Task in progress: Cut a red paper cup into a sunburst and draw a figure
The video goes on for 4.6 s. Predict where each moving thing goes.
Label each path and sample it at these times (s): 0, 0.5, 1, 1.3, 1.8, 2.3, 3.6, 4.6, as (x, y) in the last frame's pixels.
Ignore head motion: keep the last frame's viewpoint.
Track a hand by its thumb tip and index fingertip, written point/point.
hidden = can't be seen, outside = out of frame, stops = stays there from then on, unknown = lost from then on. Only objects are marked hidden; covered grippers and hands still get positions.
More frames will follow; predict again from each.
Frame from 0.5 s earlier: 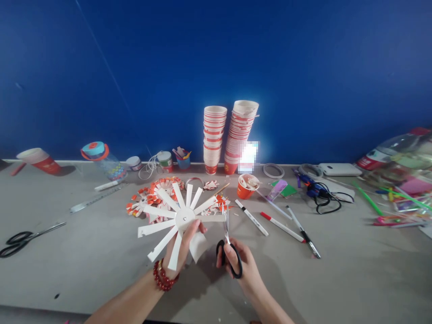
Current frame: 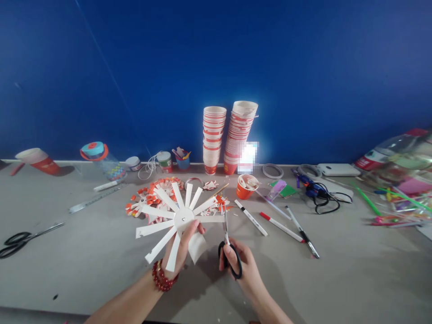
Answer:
paper cup cut into a sunburst: hidden hidden (200, 220) (213, 242) (212, 248) (205, 262) (200, 262) (198, 262)
black-handled scissors: (227, 243) (230, 243) (258, 225) (259, 204) (249, 207) (249, 231) (243, 231) (243, 230)
right hand: (222, 243)/(223, 261) (224, 243)/(227, 260) (254, 226)/(248, 235) (249, 211)/(245, 211) (238, 220)/(243, 218) (252, 244)/(256, 242) (243, 237)/(254, 243) (240, 238)/(257, 239)

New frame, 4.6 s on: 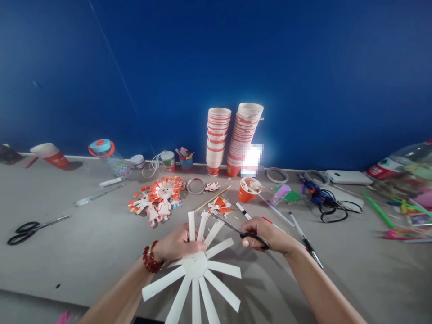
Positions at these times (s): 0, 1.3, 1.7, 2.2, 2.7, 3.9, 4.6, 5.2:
paper cup cut into a sunburst: (195, 263) (196, 270) (199, 274) (196, 273) (198, 268) (214, 213) (208, 215) (195, 213)
black-handled scissors: (242, 234) (239, 219) (239, 219) (240, 221) (239, 219) (277, 207) (263, 212) (254, 219)
left hand: (205, 246)/(194, 252) (207, 254)/(202, 255) (209, 258)/(203, 257) (207, 258)/(201, 258) (209, 250)/(202, 255) (166, 207)/(192, 197) (183, 234)/(202, 209) (195, 216)/(200, 213)
right hand: (239, 242)/(257, 244) (227, 232)/(227, 226) (225, 234)/(228, 228) (227, 235)/(228, 228) (227, 230)/(230, 227) (255, 208)/(260, 206) (244, 215)/(250, 209) (246, 218)/(252, 215)

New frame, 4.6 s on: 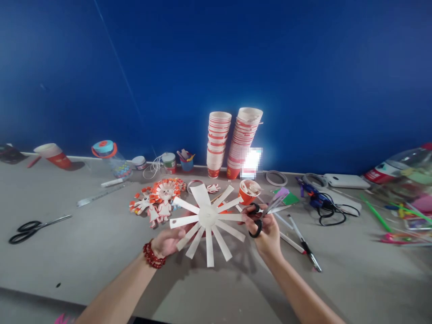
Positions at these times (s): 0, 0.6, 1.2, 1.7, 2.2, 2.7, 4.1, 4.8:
paper cup cut into a sunburst: (208, 216) (196, 214) stops
black-handled scissors: (263, 214) (253, 221) (255, 221) (253, 222) (252, 222) (251, 223) (251, 220) (260, 212)
left hand: (184, 234)/(203, 211) (195, 217)/(201, 214) (197, 215)/(201, 217) (198, 216)/(204, 213) (198, 215)/(204, 213) (198, 216)/(204, 216) (195, 216)/(200, 219) (197, 217)/(203, 220)
right hand: (243, 217)/(249, 211) (245, 220)/(252, 217) (259, 221)/(267, 223) (261, 219)/(266, 222) (259, 220)/(265, 223) (257, 222)/(262, 222) (259, 218)/(263, 220) (256, 216)/(272, 220)

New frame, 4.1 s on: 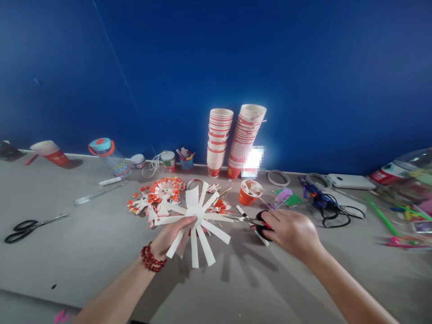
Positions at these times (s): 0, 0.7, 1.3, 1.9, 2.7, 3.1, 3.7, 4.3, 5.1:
paper cup cut into a sunburst: (194, 216) (195, 217) (198, 221) (200, 222) (200, 222) (200, 222) (200, 222) (201, 221) (207, 232)
black-handled scissors: (252, 221) (262, 213) (245, 231) (243, 233) (243, 234) (244, 234) (241, 237) (248, 227) (261, 223)
left hand: (194, 217)/(200, 220) (196, 218)/(202, 221) (199, 224)/(202, 221) stops
right hand: (260, 220)/(265, 221) (257, 218)/(274, 222) (238, 237)/(247, 245) (238, 240)/(247, 247) (240, 241)/(244, 251) (242, 239)/(245, 251) (235, 242)/(242, 250) (243, 231)/(241, 234) (243, 232)/(248, 229)

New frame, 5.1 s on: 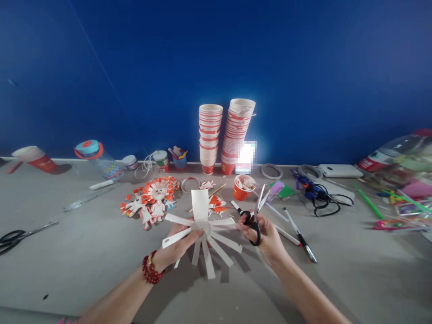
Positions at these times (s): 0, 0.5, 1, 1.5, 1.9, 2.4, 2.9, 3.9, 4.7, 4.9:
paper cup cut into a sunburst: (202, 229) (192, 218) (195, 221) (194, 221) (194, 220) (197, 223) (202, 230) (211, 246) (205, 257) (208, 265)
black-handled scissors: (254, 217) (244, 223) (240, 230) (240, 230) (242, 230) (244, 223) (253, 219) (256, 215) (239, 222) (239, 223)
left hand: (203, 229)/(207, 233) (194, 219)/(199, 221) (196, 221)/(201, 221) (195, 222)/(199, 223) (195, 221)/(199, 223) (198, 224)/(202, 224) (202, 230)/(207, 235) (189, 244)/(202, 228) (222, 230)/(219, 233) (224, 235)/(220, 236)
right hand: (236, 227)/(242, 224) (239, 226)/(240, 234) (232, 234)/(242, 243) (231, 236)/(245, 242) (232, 236)/(251, 242) (233, 230)/(237, 230) (235, 228)/(243, 226) (245, 223)/(247, 228) (222, 232)/(223, 230) (223, 239)/(224, 232)

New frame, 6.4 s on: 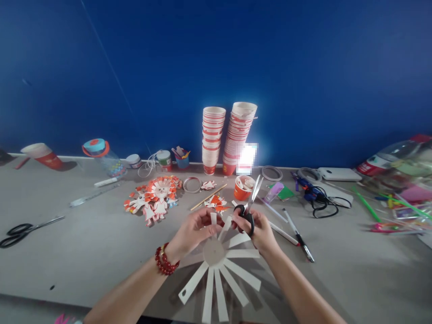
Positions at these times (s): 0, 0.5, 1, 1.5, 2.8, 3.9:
paper cup cut into a sunburst: (215, 252) (209, 250) (208, 251) (205, 252) (202, 253) (205, 239)
black-handled scissors: (248, 210) (243, 214) (241, 220) (237, 237) (236, 238) (243, 211)
left hand: (222, 225)/(221, 218) (216, 216)/(217, 225) (217, 220)/(222, 227) (220, 223)/(219, 233) (216, 224)/(214, 236) (197, 199)/(201, 200)
right hand: (231, 218)/(234, 221) (229, 219)/(231, 222) (240, 229)/(239, 236) (238, 253)/(249, 256) (236, 250)/(249, 257) (226, 221)/(231, 220)

